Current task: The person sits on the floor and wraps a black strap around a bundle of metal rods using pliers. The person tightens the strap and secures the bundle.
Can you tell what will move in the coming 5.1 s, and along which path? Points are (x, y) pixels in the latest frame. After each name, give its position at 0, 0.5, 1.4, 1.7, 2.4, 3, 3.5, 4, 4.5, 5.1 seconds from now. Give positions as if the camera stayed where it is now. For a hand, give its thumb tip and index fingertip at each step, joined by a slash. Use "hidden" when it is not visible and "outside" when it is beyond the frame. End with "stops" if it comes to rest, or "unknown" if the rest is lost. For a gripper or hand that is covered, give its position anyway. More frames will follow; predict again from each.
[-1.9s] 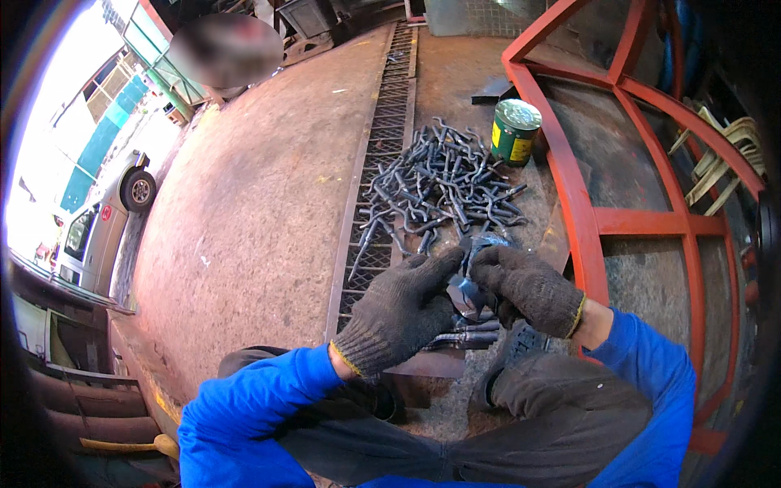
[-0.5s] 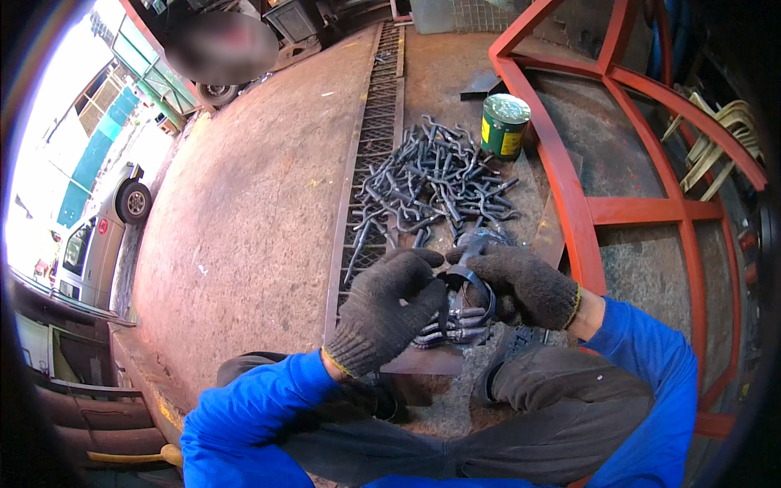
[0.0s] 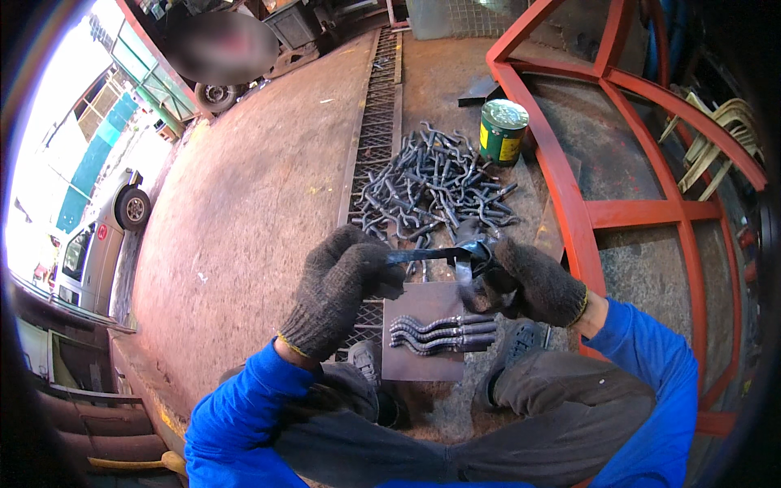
black plastic strap: (454, 253) (453, 282) (445, 284) (439, 288) (460, 295) (476, 310) (475, 315) (465, 293) (467, 301) (467, 300)
left hand: (374, 244)/(383, 257) (433, 318)/(438, 297) (413, 312)/(434, 299) (427, 321)/(450, 293) (445, 318)/(457, 307) (452, 359)/(460, 361) (464, 383)/(476, 377) (450, 329)/(460, 324) (431, 337)/(446, 333) (442, 352)/(442, 353)
right hand: (494, 246)/(483, 263) (475, 277)/(469, 272) (490, 261)/(480, 263) (504, 259)/(490, 255) (478, 307)/(468, 283) (486, 281)/(471, 267) (465, 282)/(454, 272) (489, 306)/(483, 290) (507, 274)/(488, 276) (494, 267)/(481, 262)

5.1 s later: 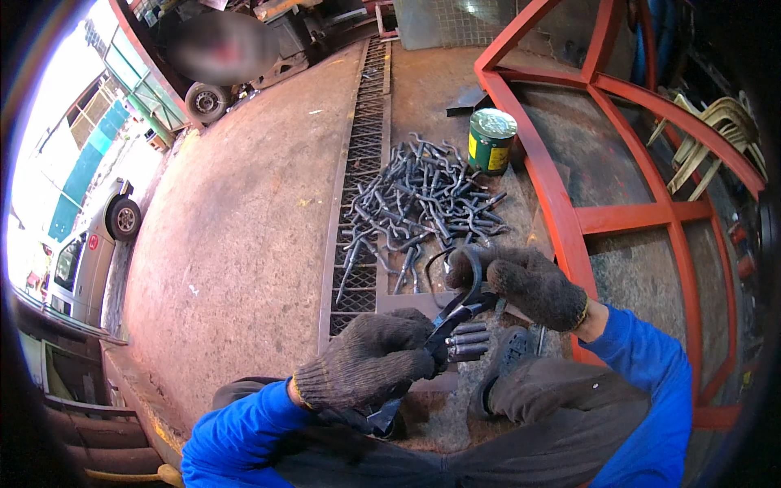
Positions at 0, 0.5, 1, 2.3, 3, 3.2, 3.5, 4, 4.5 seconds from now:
black plastic strap: (456, 314) (453, 301) (454, 315) (441, 308) (449, 298) (453, 316) (451, 292) (453, 314) (438, 286)
left hand: (433, 366)/(434, 366) (435, 320)/(443, 309) (448, 324)/(453, 314) (455, 327)/(452, 337) (452, 329)/(449, 338) (450, 331)/(447, 338) (447, 323)/(446, 331) (451, 319)/(447, 340) (428, 295)/(436, 309)
right hand: (483, 280)/(469, 275) (485, 256)/(477, 253) (462, 291)/(465, 288) (453, 289)/(453, 292) (446, 305)/(455, 301) (455, 283)/(453, 288) (447, 298)/(446, 304) (453, 290)/(445, 293) (462, 288)/(475, 277)

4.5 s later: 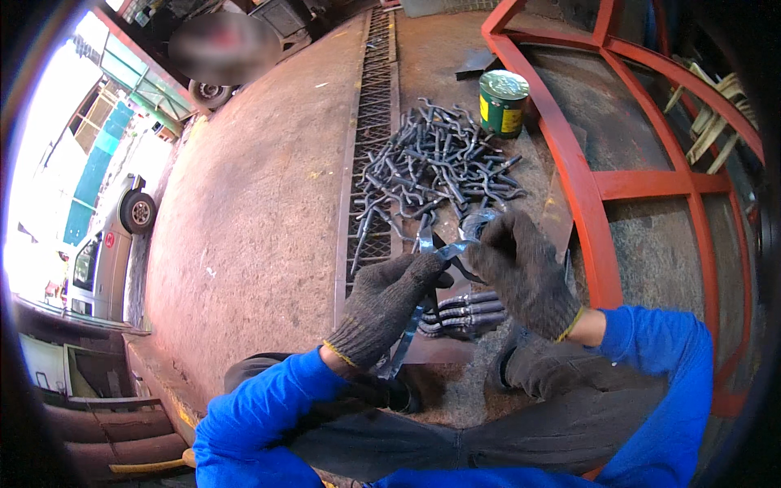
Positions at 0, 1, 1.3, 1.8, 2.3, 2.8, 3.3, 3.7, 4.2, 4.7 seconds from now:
black plastic strap: (447, 251) (440, 239) (442, 243) (431, 275) (435, 274) (438, 269) (438, 281) (443, 272) (438, 273) (403, 268)
left hand: (436, 261)/(446, 276) (431, 259)/(441, 270) (426, 259)/(440, 271) (420, 251)/(426, 266) (411, 242)/(415, 250) (450, 285)/(452, 289) (455, 297)/(444, 311) (452, 299)/(461, 279) (444, 295)/(455, 280) (445, 285)/(450, 279)
right hand: (472, 254)/(486, 242) (432, 337)/(446, 340) (431, 346)/(446, 346) (432, 307)/(431, 320) (443, 302)/(446, 321) (452, 302)/(445, 304) (457, 319)/(462, 301) (453, 302)/(447, 314) (457, 309)/(460, 313) (449, 313)/(458, 273)

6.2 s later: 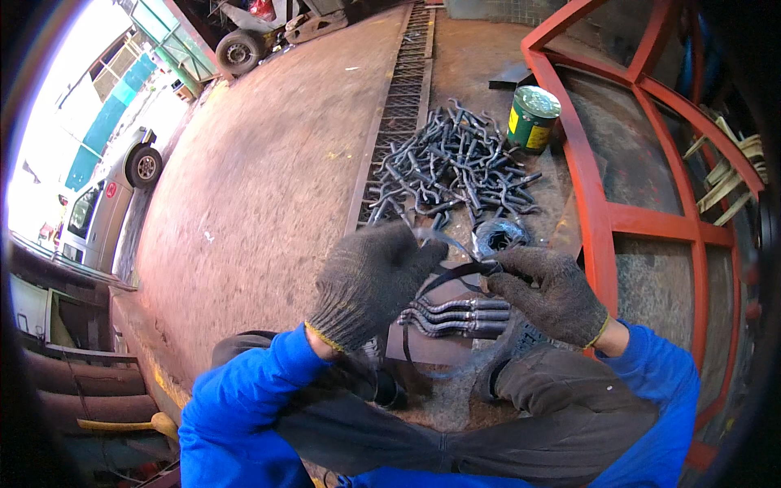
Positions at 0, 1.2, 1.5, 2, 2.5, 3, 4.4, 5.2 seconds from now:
black plastic strap: (464, 268) (477, 227) (479, 208) (503, 232) (479, 219) (493, 215) (499, 200) (503, 230)
left hand: (439, 259)/(416, 247) (433, 254)/(432, 273) (414, 246)/(432, 231) (412, 250)/(430, 252) (376, 212)/(407, 230) (403, 297)/(403, 268) (406, 244)/(423, 251) (449, 261)/(432, 227)
right hand: (499, 285)/(491, 273) (521, 246)/(504, 237) (527, 230)/(509, 222) (562, 235)/(534, 248) (544, 230)/(519, 233) (563, 206)/(536, 212) (539, 222)/(518, 208) (523, 245)/(506, 239)

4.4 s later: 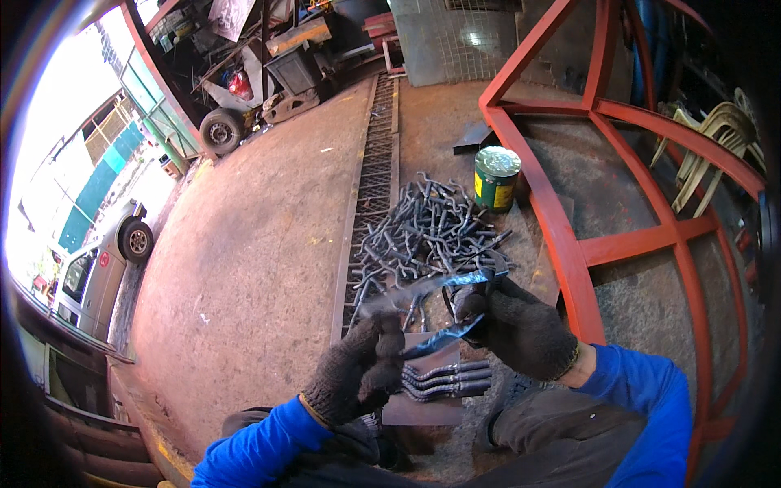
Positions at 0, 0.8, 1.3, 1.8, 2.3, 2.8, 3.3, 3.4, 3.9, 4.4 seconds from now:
black plastic strap: (454, 282) (463, 304) (439, 310) (450, 328) (455, 341) (460, 340) (457, 336) (458, 339) (456, 343) (472, 350)
bundle of bent metal rods: (444, 381) (444, 381) (444, 381) (444, 381) (444, 381) (444, 381) (444, 381) (444, 381) (478, 370) (475, 367)
left hand: (378, 330)/(394, 334) (420, 337)/(403, 310) (433, 342)/(441, 339) (439, 350)/(451, 362) (459, 361)/(464, 371) (470, 395)/(461, 371) (473, 370)/(464, 376) (476, 380)/(464, 381) (477, 396)/(460, 378) (479, 387)/(465, 377)
right hand: (493, 293)/(473, 285) (482, 314)/(468, 311) (465, 338)/(458, 329) (472, 348)/(465, 327) (497, 353)/(498, 349) (492, 377)/(486, 384) (471, 378)/(473, 380) (470, 382)/(469, 382) (469, 387)/(468, 386) (466, 340)/(471, 353)

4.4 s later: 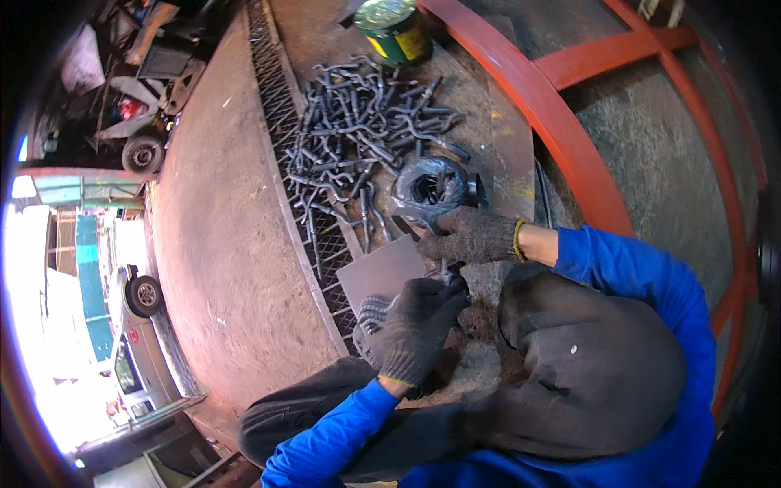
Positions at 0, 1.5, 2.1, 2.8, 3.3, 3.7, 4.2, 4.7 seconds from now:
black plastic strap: (437, 254) (436, 244) (445, 259) (435, 277) (448, 238) (427, 232) (440, 290) (435, 233)
bundle of bent metal rods: (421, 305) (419, 289) (419, 290) (414, 291) (413, 297) (409, 301) (413, 291) (413, 298)
left hand: (459, 301)/(440, 290) (469, 266)/(456, 251) (473, 269)/(462, 257) (461, 268)/(450, 237) (474, 280)/(462, 244) (477, 298)/(458, 249) (461, 271)/(451, 247) (477, 290)/(450, 248)
right hand: (423, 246)/(443, 252) (443, 239)/(419, 236) (449, 258)/(426, 254) (460, 344)/(440, 346) (416, 188)/(403, 184) (402, 184)/(393, 182) (457, 350)/(444, 349) (406, 193)/(411, 188)

